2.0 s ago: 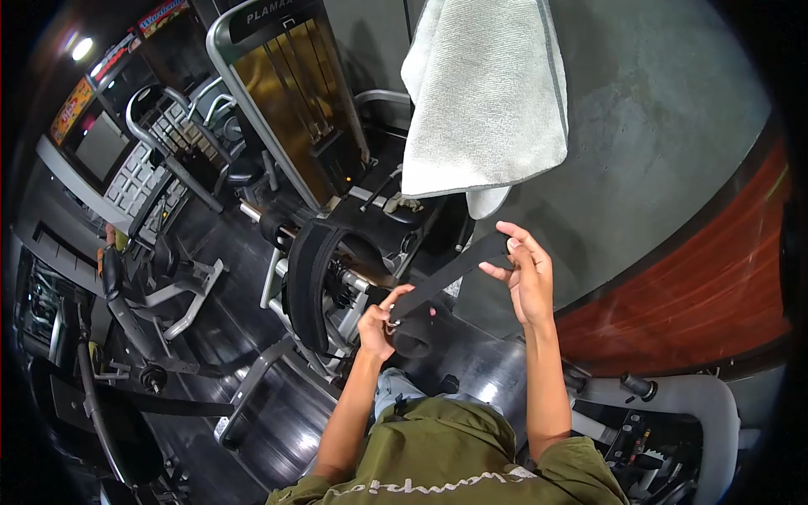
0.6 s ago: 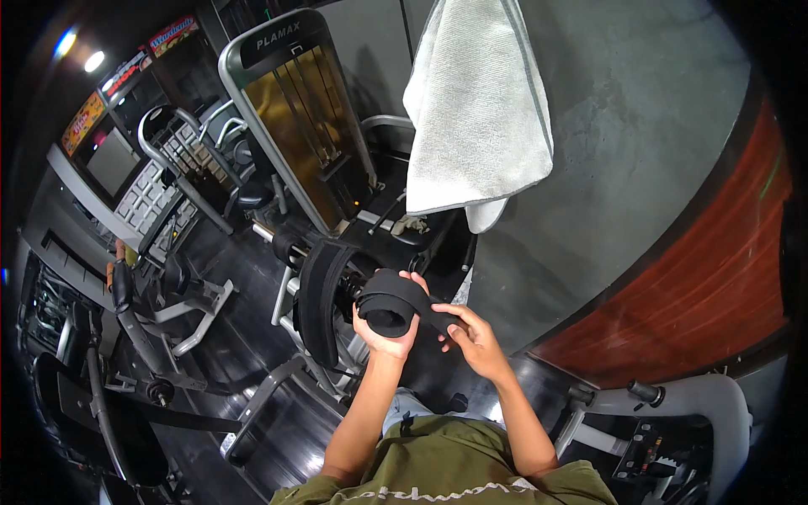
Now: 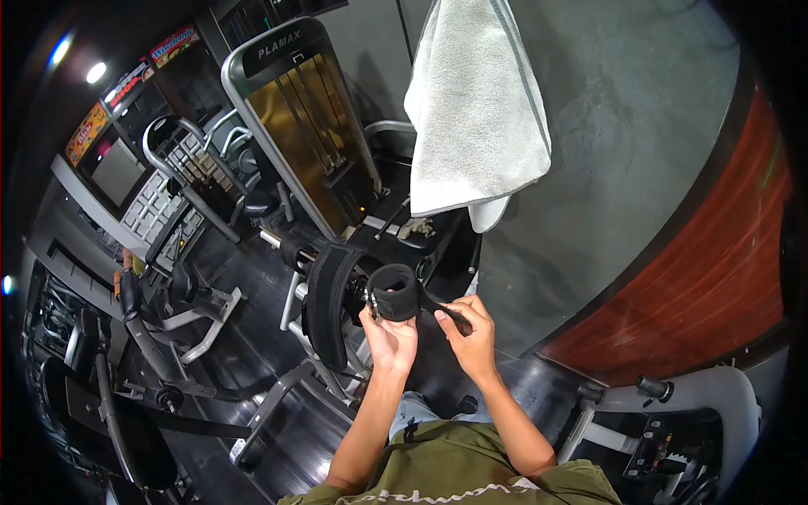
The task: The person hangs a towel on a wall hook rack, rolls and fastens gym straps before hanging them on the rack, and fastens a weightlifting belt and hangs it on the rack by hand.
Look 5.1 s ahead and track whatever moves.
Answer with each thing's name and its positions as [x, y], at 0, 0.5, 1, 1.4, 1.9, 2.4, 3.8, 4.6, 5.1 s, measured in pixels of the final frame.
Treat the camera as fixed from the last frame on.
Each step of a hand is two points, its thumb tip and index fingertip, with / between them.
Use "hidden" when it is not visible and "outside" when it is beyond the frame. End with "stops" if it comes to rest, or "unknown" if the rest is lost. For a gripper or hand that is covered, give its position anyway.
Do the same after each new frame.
black padded ankle strap with metal D-rings: [395, 293] [399, 290] [403, 295] [407, 296] [413, 303] [421, 307] [476, 308] [548, 31] outside
left hand: [368, 299]/[380, 285] [360, 300]/[376, 277] [377, 306]/[376, 284] [389, 303]/[385, 288] [384, 301]/[395, 286] [406, 302]/[400, 291] [481, 293]/[475, 270] outside outside
right hand: [436, 311]/[438, 303] [427, 311]/[435, 314] [420, 311]/[425, 309] [422, 314]/[428, 303] [418, 311]/[431, 304] [420, 315]/[444, 298] [487, 284]/[490, 280] outside outside

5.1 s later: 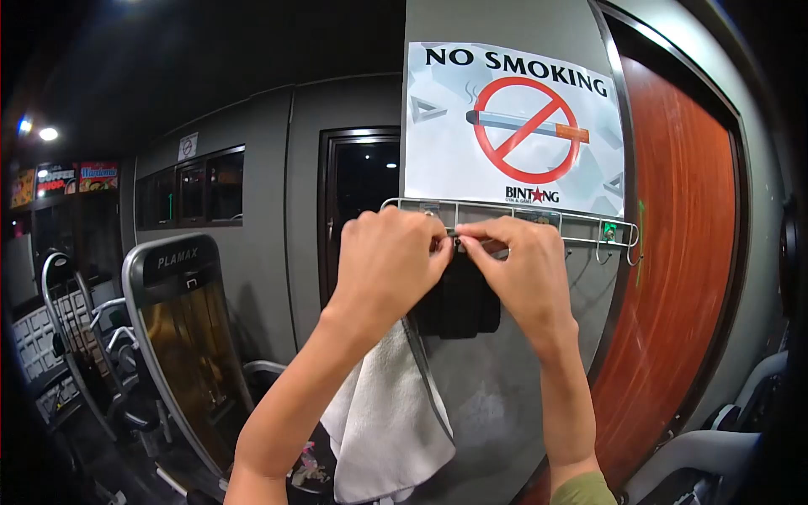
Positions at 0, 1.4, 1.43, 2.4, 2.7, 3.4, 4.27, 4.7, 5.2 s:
black padded ankle strap with metal D-rings: [457, 298] [446, 323] stops
left hand: [438, 239]/[432, 235] [331, 475]/[330, 459] [318, 484]/[316, 470] outside outside outside/[160, 499] [217, 504]/[209, 491] outside outside
right hand: [470, 238]/[466, 223] outside/[335, 497] outside/[324, 503] outside/[203, 497] outside/[204, 499] [205, 502]/[200, 491] outside outside outside

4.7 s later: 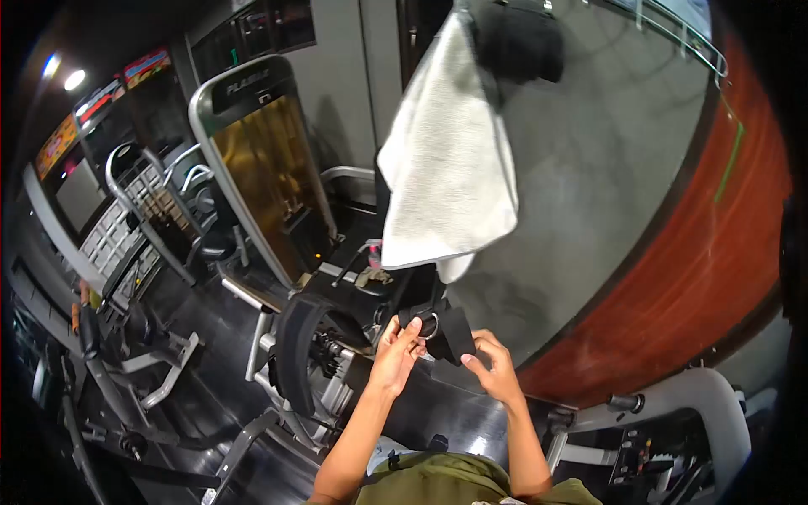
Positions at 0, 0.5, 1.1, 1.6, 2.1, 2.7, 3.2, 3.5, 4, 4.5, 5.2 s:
black padded ankle strap with metal D-rings: [436, 326] [492, 353] [502, 369] [502, 383] [504, 388] [501, 374] [492, 368] [484, 363] [487, 363] [498, 356] [490, 341]
left hand: [415, 316]/[410, 321] [469, 344]/[459, 355] [482, 367]/[481, 356] [471, 357]/[472, 356] [485, 368]/[484, 357] [486, 366]/[490, 359] [468, 359]/[469, 351] [446, 339]/[440, 336] [378, 301]/[370, 299] [400, 322]/[393, 313] [443, 381]/[453, 352]
right hand: [462, 354]/[461, 346] [483, 353]/[483, 356] [485, 360]/[483, 356] [495, 370]/[496, 370] [492, 366]/[489, 373] [490, 364]/[495, 361] [468, 372]/[481, 346] [467, 371]/[477, 344] [470, 368]/[479, 343] [514, 341]/[494, 325] [512, 329]/[477, 317]

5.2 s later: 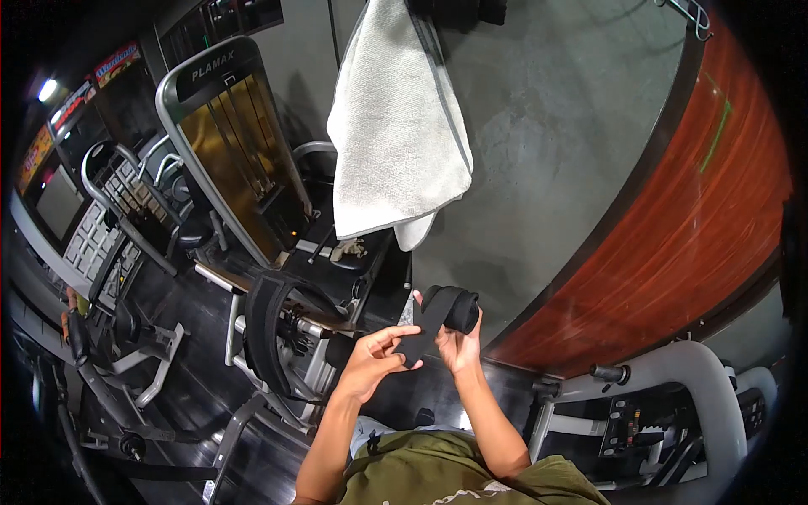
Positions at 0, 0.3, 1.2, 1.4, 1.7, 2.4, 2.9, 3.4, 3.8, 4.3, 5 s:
black padded ankle strap with metal D-rings: [449, 311] [441, 312] [410, 311] [412, 308] [415, 308] [402, 311] [416, 315] [451, 310] [493, 284] [558, 73] [545, 6]
left hand: [407, 355]/[416, 324] [416, 365]/[428, 342] [404, 321]/[407, 313] [405, 319]/[393, 308] [407, 319]/[393, 309] [412, 320]/[392, 282] [409, 308]/[401, 285] [456, 329]/[433, 290] [496, 256]/[490, 238] outside outside
right hand: [482, 298]/[444, 285] [465, 300]/[428, 288] [425, 316]/[422, 307] [420, 322]/[427, 306] [428, 316]/[423, 304] [421, 322]/[422, 306] [439, 308]/[436, 304] [484, 294]/[478, 293] [510, 252]/[515, 233] [587, 8]/outside outside

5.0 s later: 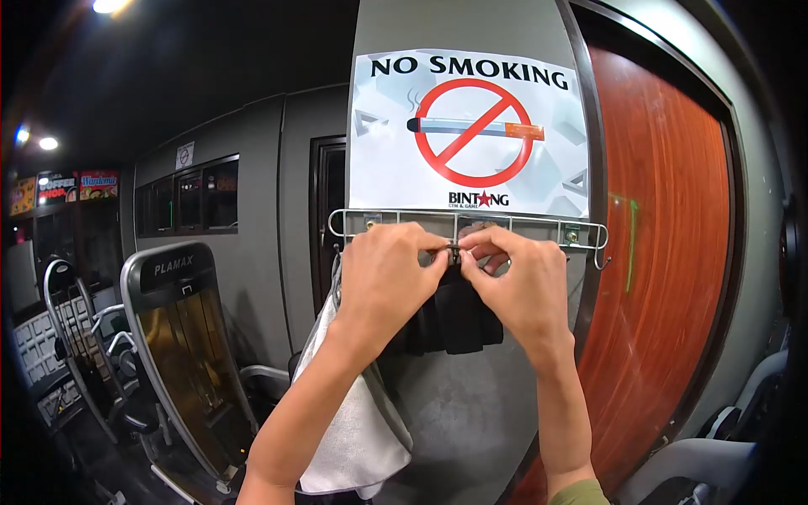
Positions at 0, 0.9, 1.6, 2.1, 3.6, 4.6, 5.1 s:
left hand: [436, 250]/[437, 238] [428, 285]/[428, 264] [327, 479]/[328, 484] outside outside outside outside
right hand: [467, 252]/[469, 241] [485, 309]/[476, 281] [362, 504]/[350, 492] outside outside outside outside

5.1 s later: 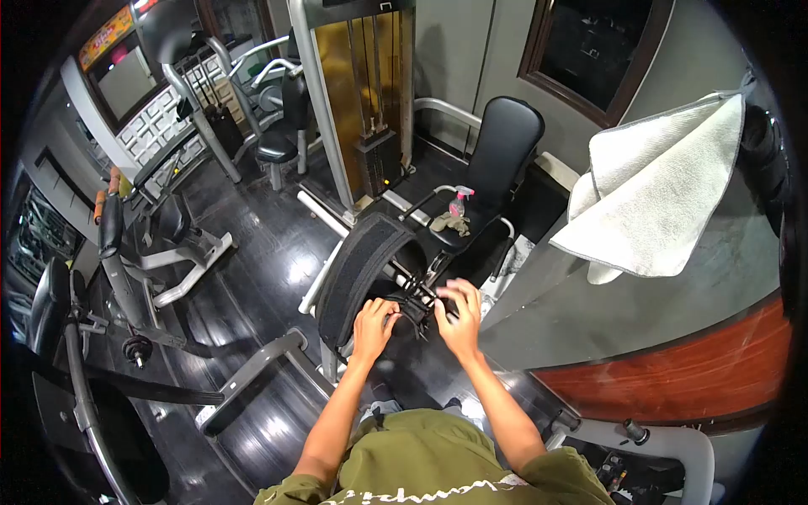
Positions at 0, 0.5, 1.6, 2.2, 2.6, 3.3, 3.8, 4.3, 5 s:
black lifting strap with metal hook: [414, 312] [411, 318] [431, 301] [454, 275] [461, 298] [573, 351] [676, 367] [776, 309] hidden
left hand: [398, 313]/[394, 307] [401, 311]/[395, 305] [422, 280]/[423, 274] [440, 269]/[444, 256] [451, 296]/[454, 260] [556, 339]/[552, 306] [669, 351]/[676, 323] [770, 289]/[782, 247] unknown
right hand: [439, 299]/[442, 287] [417, 326]/[431, 318] [453, 283]/[448, 294] [473, 253]/[468, 244] [493, 246]/[474, 247] [561, 331]/[554, 313] [683, 338]/[690, 316] unknown

